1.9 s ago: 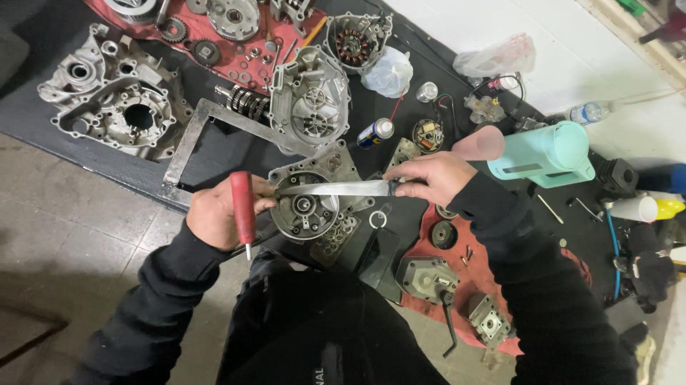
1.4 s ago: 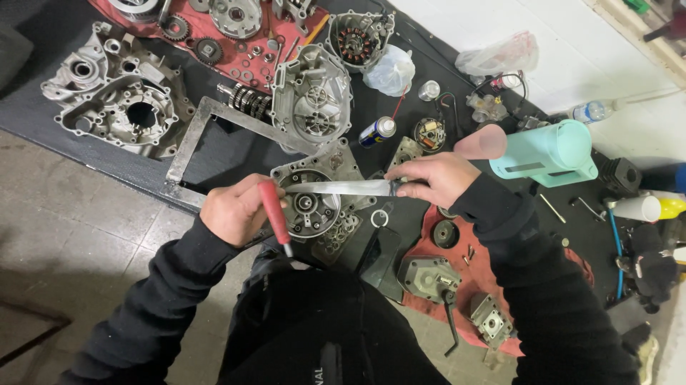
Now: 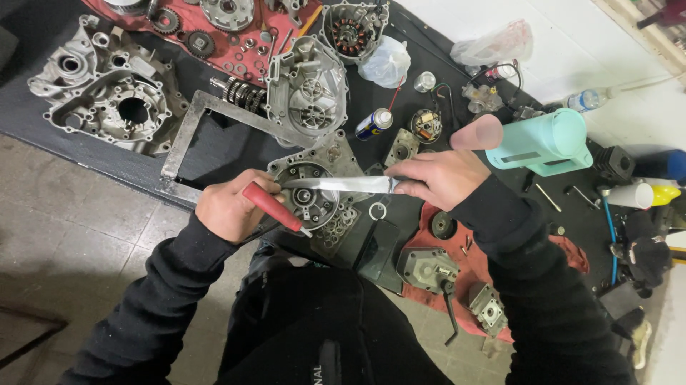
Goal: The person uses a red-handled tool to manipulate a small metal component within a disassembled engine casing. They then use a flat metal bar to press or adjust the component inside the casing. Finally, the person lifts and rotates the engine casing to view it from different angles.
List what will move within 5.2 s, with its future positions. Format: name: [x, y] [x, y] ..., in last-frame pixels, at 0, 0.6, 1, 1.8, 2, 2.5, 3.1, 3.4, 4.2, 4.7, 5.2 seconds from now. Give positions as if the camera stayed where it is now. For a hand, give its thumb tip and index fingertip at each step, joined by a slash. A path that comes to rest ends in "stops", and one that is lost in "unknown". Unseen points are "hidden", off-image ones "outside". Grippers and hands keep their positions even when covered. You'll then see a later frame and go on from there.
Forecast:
red-handled T-wrench: [272, 207] [271, 205] [264, 204] [277, 201] [277, 202] [273, 203] [265, 201] [210, 174] [268, 169] [277, 174] [279, 168]
long knife with black handle: [362, 185] [361, 184] [362, 185] [361, 184] [362, 184] [365, 181] [396, 189] [364, 243] [261, 261] [258, 252] [258, 256]
left hand: [279, 199]/[273, 192] [278, 197]/[275, 191] [282, 197]/[275, 188] [275, 198]/[278, 190] [278, 199]/[278, 189] [286, 196]/[277, 188] [284, 193]/[281, 183] [267, 179]/[271, 167] [272, 185]/[284, 172] [273, 177]/[287, 167] [276, 174]/[290, 171]
right hand: [396, 192]/[391, 175] [399, 190]/[389, 174] [403, 190]/[392, 174] [396, 191]/[390, 175] [398, 190]/[390, 173] [402, 189]/[395, 172] [443, 229]/[436, 193] [397, 308]/[397, 273] [216, 324]/[261, 287] [206, 299]/[258, 268] [222, 309]/[256, 275]

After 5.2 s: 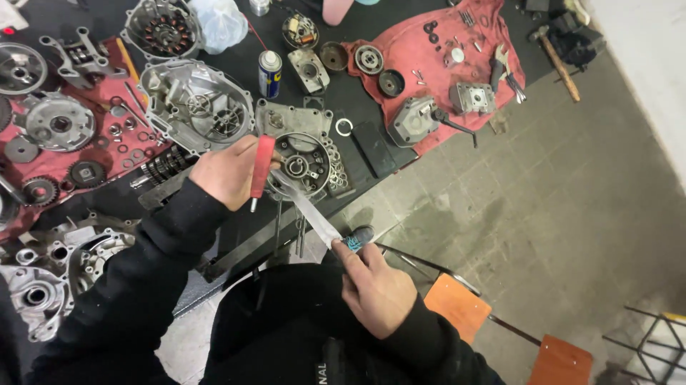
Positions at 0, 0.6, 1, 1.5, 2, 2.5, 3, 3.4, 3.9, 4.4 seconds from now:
red-handled T-wrench: [262, 167] [261, 168] [257, 162] [265, 153] [250, 150] [207, 182] hidden hidden hidden hidden
long knife with black handle: [326, 231] [325, 229] [327, 228] [381, 212] [387, 190] [483, 178] [474, 101] [453, 81] [438, 71] [445, 62]
aluminium engine casing with long studs: [297, 152] [297, 152] [297, 152] [297, 152] [297, 152] [297, 152] [297, 152] [297, 152] [300, 168] hidden
left hand: [265, 174]/[270, 159] [268, 176]/[274, 163] [273, 171]/[273, 160] [274, 162]/[288, 153] [280, 152]/[282, 142] [206, 204]/[206, 194] [225, 170]/[223, 159] [230, 216]/[219, 201] [310, 240]/[275, 229] unknown
right hand: [347, 283]/[341, 241] [344, 283]/[342, 241] [353, 284]/[345, 243] [408, 269]/[400, 226] [410, 244]/[408, 204] [475, 206]/[496, 187] [490, 126]/[502, 111] [476, 90]/[481, 74] [466, 77]/[465, 65] [505, 65]/[496, 58]

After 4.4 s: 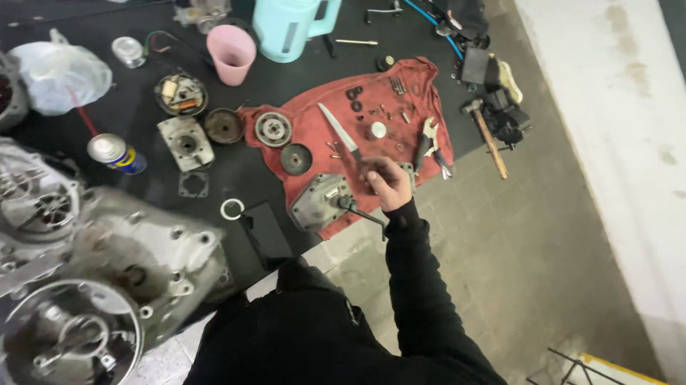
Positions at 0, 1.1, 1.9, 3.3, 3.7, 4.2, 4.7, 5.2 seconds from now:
aluminium engine casing with long studs: hidden [377, 122] [381, 139] [422, 143] [398, 168] [413, 167] [415, 167] [421, 165]
right hand: [371, 174]/[364, 161] [403, 80]/[394, 81] [407, 101]/[399, 102] [463, 126]/[432, 110] [449, 151]/[421, 136] [451, 154]/[424, 140] [458, 155]/[429, 138] [462, 156]/[428, 141]

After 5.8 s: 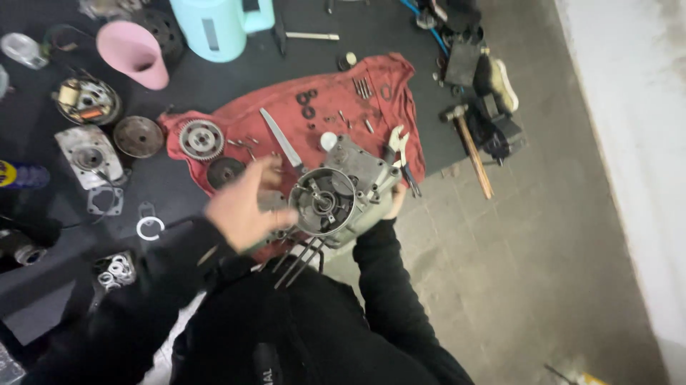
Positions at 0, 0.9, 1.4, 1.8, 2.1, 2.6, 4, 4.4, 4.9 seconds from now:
aluminium engine casing with long studs: [341, 192] [289, 123] [185, 173] outside outside outside outside outside outside
left hand: [297, 216]/[284, 172] [286, 179]/[286, 183] [155, 241]/[105, 204] outside outside outside outside outside outside
right hand: [399, 175]/[375, 154] [314, 72]/[316, 63] [255, 124]/[214, 94] outside outside outside outside outside outside

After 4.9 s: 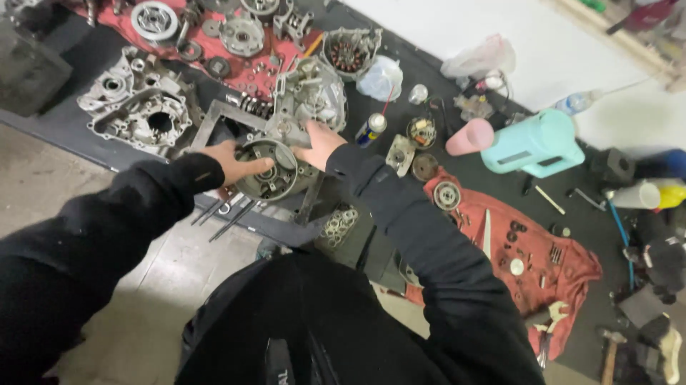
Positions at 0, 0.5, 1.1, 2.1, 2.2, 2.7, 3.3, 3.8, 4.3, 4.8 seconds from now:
aluminium engine casing with long studs: [273, 159] [277, 161] [280, 165] [279, 162] [278, 170] [278, 167] [277, 165] [286, 167] stops
left hand: [271, 164]/[233, 159] [275, 170]/[229, 163] [280, 166]/[238, 182] [277, 171]/[231, 172] [275, 174]/[224, 164] [273, 170]/[230, 172] [273, 168]/[234, 163] [273, 210]/[234, 167] [263, 226]/[229, 192] [259, 216]/[237, 201]
right hand: [294, 153]/[309, 126] [299, 150]/[310, 121] [299, 156]/[314, 133] [298, 153]/[311, 134] [301, 147]/[306, 135] [298, 159]/[314, 135] [300, 157]/[307, 128] [368, 186]/[366, 176] [311, 186]/[333, 145] [314, 186]/[328, 150]

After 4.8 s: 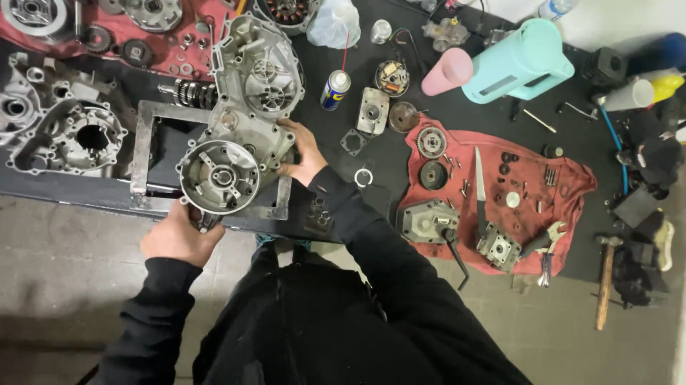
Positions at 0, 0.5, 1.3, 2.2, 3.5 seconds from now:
aluminium engine casing with long studs: [235, 163] [235, 168] [223, 181] [174, 194] [206, 182]
left hand: [221, 226]/[192, 216] [221, 232]/[192, 218] [231, 257]/[226, 260] [211, 275]/[205, 271] [226, 257]/[224, 256]
right hand: [274, 173]/[279, 126] [279, 174]/[278, 128] [237, 188]/[231, 175] [218, 281]/[213, 258] [233, 246]/[232, 241]

